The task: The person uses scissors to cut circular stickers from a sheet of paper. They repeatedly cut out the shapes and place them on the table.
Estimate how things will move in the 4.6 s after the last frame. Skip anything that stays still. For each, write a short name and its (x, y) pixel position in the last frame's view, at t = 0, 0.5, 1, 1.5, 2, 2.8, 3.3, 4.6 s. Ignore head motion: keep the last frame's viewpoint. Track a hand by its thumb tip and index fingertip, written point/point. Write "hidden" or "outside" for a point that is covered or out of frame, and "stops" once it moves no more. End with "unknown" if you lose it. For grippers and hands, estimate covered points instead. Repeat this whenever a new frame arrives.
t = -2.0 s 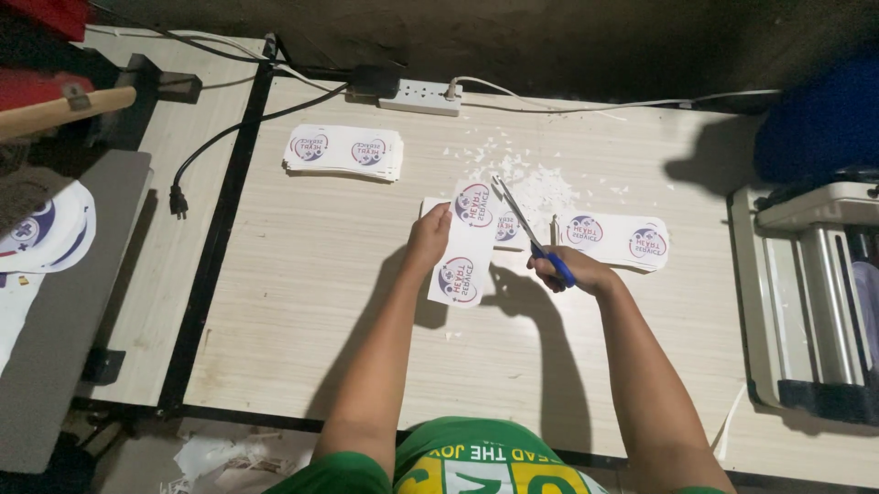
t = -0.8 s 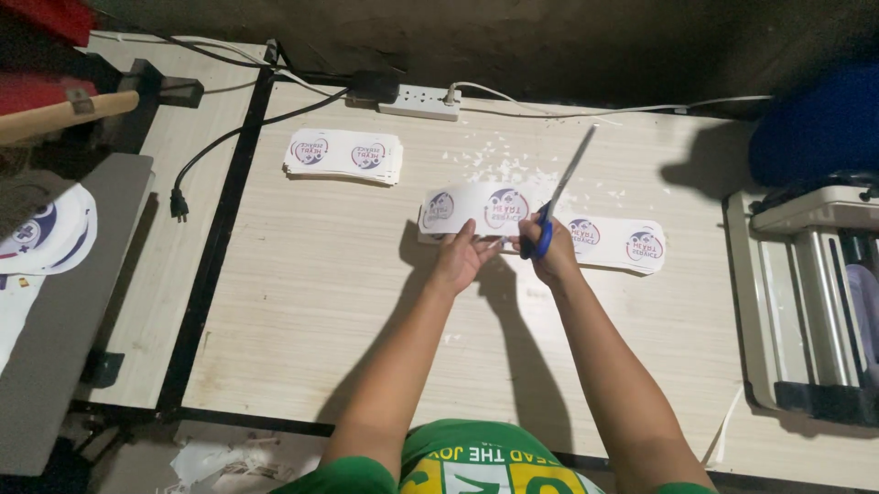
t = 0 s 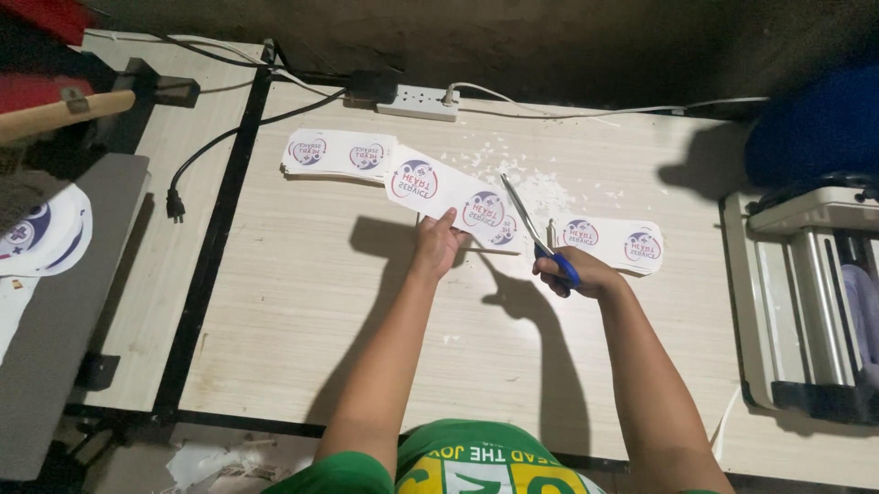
blue-handled scissors: (538, 244) (548, 231) (550, 229) (552, 228) (612, 209) (671, 232) (675, 227) (491, 230)
white two-logo sticker sheet: (448, 196) (486, 233) (484, 234) (484, 233) (546, 248) (615, 232) (608, 239) (608, 239)
white two-logo sticker sheet: (494, 236) (494, 236) (494, 236) (494, 236) (494, 236) (494, 236) (494, 236) (450, 166)
left hand: (453, 208)/(459, 201) (480, 238)/(482, 220) (480, 240)/(483, 223) (478, 242)/(480, 226) (510, 254)/(509, 235) (572, 235)/(572, 225) (545, 239)/(542, 220) (455, 229)/(451, 240)
right hand: (540, 260)/(537, 273) (551, 246)/(540, 258) (552, 244)/(545, 258) (544, 247)/(552, 259) (593, 234)/(594, 231) (661, 253)/(670, 248) (649, 237)/(669, 242) (505, 247)/(506, 240)

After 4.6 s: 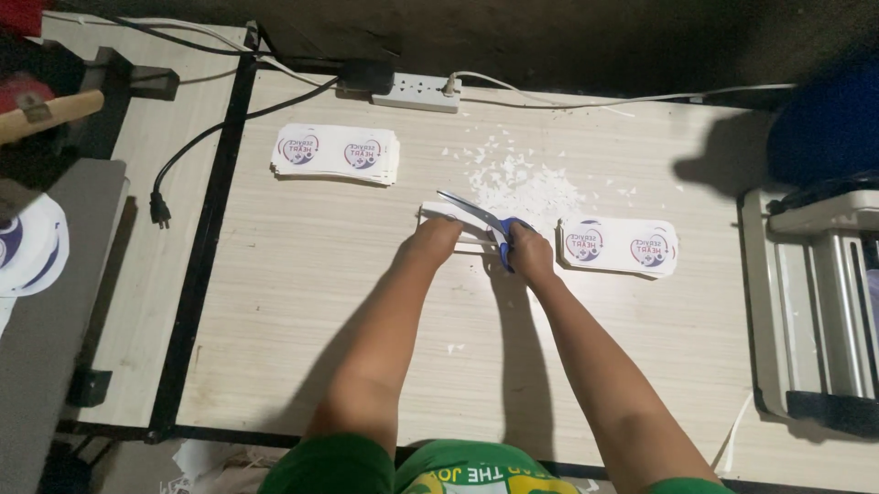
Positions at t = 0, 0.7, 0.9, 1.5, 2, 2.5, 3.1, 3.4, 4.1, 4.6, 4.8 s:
blue-handled scissors: (494, 225) (491, 236) (531, 232) (555, 247) (558, 238) (569, 205) (556, 215) (558, 243) (558, 240) (561, 233) (561, 233)
white two-logo sticker sheet: (464, 217) (467, 217) (459, 211) (470, 203) (483, 233) (502, 264) (474, 199) (470, 198) (462, 199) (491, 231) (494, 232)
left hand: (457, 226)/(453, 236) (462, 231)/(457, 224) (447, 219)/(454, 216) (454, 209)/(466, 205) (476, 219)/(472, 209) (501, 242)/(498, 231) (472, 214)/(475, 207) (464, 214)/(467, 204) (460, 214)/(459, 203) (476, 224)/(475, 218) (480, 227)/(479, 221)
right hand: (510, 243)/(511, 235) (508, 255)/(508, 252) (519, 252)/(525, 254) (560, 267)/(549, 277) (565, 262)/(550, 269) (549, 233)/(557, 234) (536, 231)/(534, 236) (560, 267)/(549, 268) (556, 263)/(562, 270) (563, 256)/(553, 259) (558, 255)/(558, 261)

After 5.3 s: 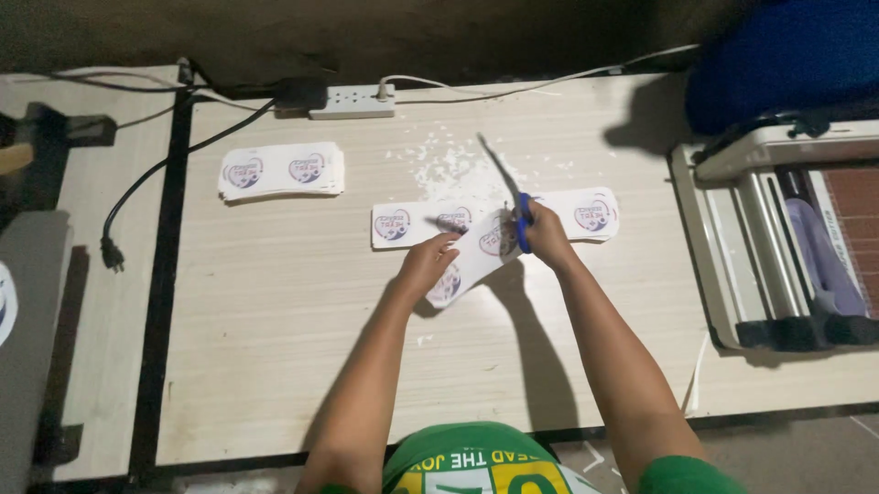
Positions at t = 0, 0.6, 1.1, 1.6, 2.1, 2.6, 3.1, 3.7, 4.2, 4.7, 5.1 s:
blue-handled scissors: (516, 196) (632, 192) (622, 195) (499, 212) (461, 208) (462, 203) (502, 235) (499, 244) (500, 244) (497, 242) (498, 228)
white two-logo sticker sheet: (472, 257) (569, 214) (570, 211) (562, 220) stops
white two-logo sticker sheet: (423, 224) (423, 224) (423, 224) (423, 224) (423, 224) (423, 221) (419, 216) (418, 215) (417, 243) (419, 241) (433, 247)
left hand: (455, 253)/(454, 238) (523, 217)/(527, 208) (524, 218)/(523, 203) (392, 238)/(368, 225) (389, 246)/(368, 230) (404, 232)/(405, 228) (399, 230)/(403, 227) (397, 227)/(402, 225) (405, 228)/(396, 213) (406, 224)/(401, 210) (420, 227)/(416, 211)
right hand: (512, 222)/(511, 220) (622, 212)/(630, 207) (612, 212)/(623, 210) (478, 229)/(489, 233) (445, 227)/(450, 232) (445, 224)/(452, 225) (488, 249)/(496, 263) (501, 265)/(496, 272) (503, 267)/(499, 270) (497, 261)/(494, 267) (491, 249)/(493, 257)

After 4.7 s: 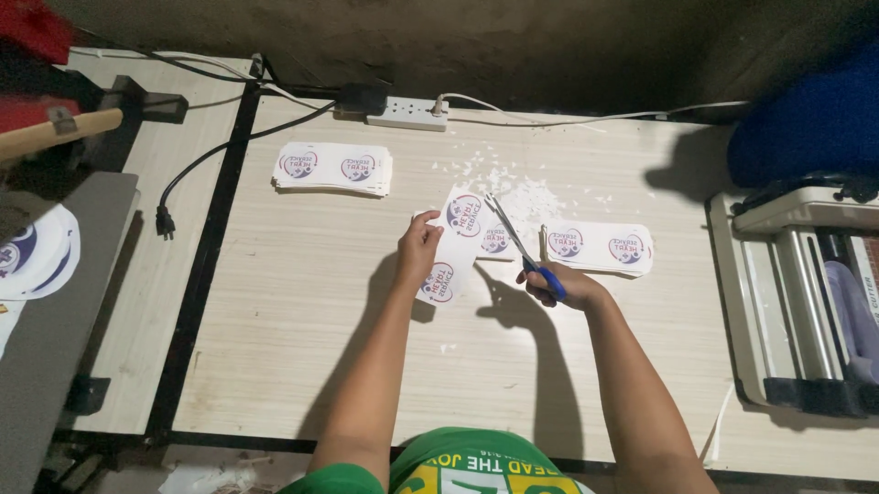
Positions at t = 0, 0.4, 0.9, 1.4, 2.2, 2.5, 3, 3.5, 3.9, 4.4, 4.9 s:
blue-handled scissors: (527, 258) (530, 245) (568, 211) (535, 238) (544, 247) (547, 253) (549, 231) (558, 220) (558, 229) (543, 231) (625, 219)
white two-logo sticker sheet: (450, 248) (463, 256) (490, 225) (455, 213) (457, 209) (454, 210) (490, 235) (493, 236) (488, 236) (489, 264) (542, 246)
left hand: (442, 229)/(438, 216) (454, 234)/(452, 219) (433, 225)/(456, 226) (457, 223)/(462, 219) (458, 221)/(466, 220) (457, 220)/(466, 221) (480, 240)/(475, 217) (482, 242)/(479, 216) (477, 244)/(473, 218) (479, 260)/(496, 239) (501, 251)/(504, 223)
right hand: (527, 275)/(520, 283) (521, 264)/(522, 272) (538, 223)/(548, 221) (523, 251)/(519, 257) (558, 272)/(538, 277) (546, 275)/(543, 282) (559, 251)/(542, 259) (573, 244)/(554, 251) (552, 248)/(557, 255) (535, 248)/(530, 250) (590, 232)/(598, 233)

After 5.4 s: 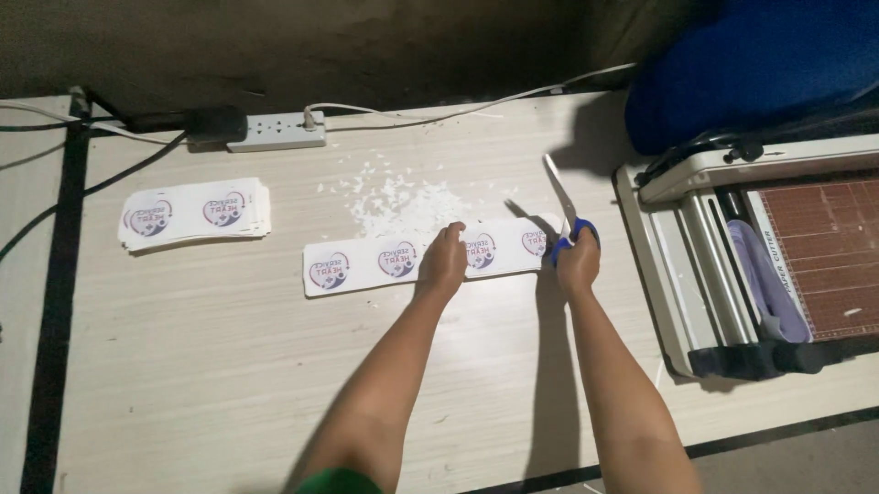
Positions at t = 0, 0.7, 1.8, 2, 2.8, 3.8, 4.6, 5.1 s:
blue-handled scissors: (570, 217) (587, 224) (382, 261) (384, 258) (382, 261) (390, 257) (396, 258) (399, 261)
white two-logo sticker sheet: (363, 265) (363, 265) (363, 265) (363, 265) (365, 263) (361, 265) (370, 238) (352, 244)
left hand: (463, 243)/(462, 227) (445, 248)/(437, 234) (323, 279)/(305, 266) (334, 277)/(325, 271) (348, 277)/(354, 273) (355, 284)/(361, 287) (387, 264)/(383, 252) (375, 259)/(379, 254)
right hand: (567, 238)/(573, 234) (562, 235)/(572, 233) (392, 279)/(397, 265) (404, 280)/(403, 265) (401, 284)/(402, 268) (407, 272)/(407, 267) (413, 277)/(409, 266) (413, 285)/(407, 279)

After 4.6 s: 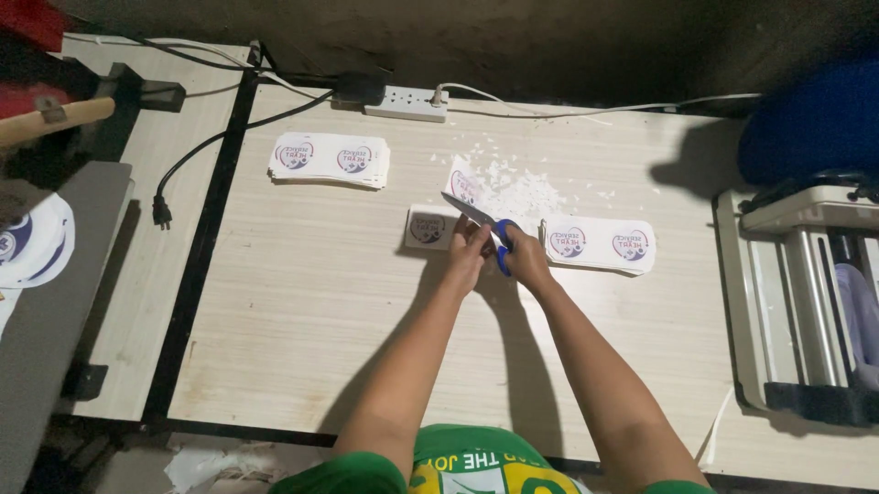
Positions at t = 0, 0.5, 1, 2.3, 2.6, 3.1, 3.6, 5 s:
blue-handled scissors: (492, 225) (495, 226) (548, 229) (551, 220) (560, 206) (561, 205) (566, 205) (564, 223)
white two-logo sticker sheet: (475, 200) (458, 203) (443, 193) (492, 214) (494, 216) (495, 217) (498, 221) (473, 184)
left hand: (487, 225)/(480, 218) (472, 223)/(475, 220) (451, 206)/(452, 199) (484, 223)/(471, 190) (488, 226)/(477, 190) (488, 226)/(479, 192) (490, 229)/(483, 197) (470, 203)/(477, 205)
right hand: (503, 245)/(501, 235) (503, 250)/(499, 244) (543, 246)/(539, 252) (564, 237)/(544, 250) (577, 222)/(551, 238) (575, 222)/(559, 238) (556, 227)/(569, 239) (577, 241)/(559, 253)

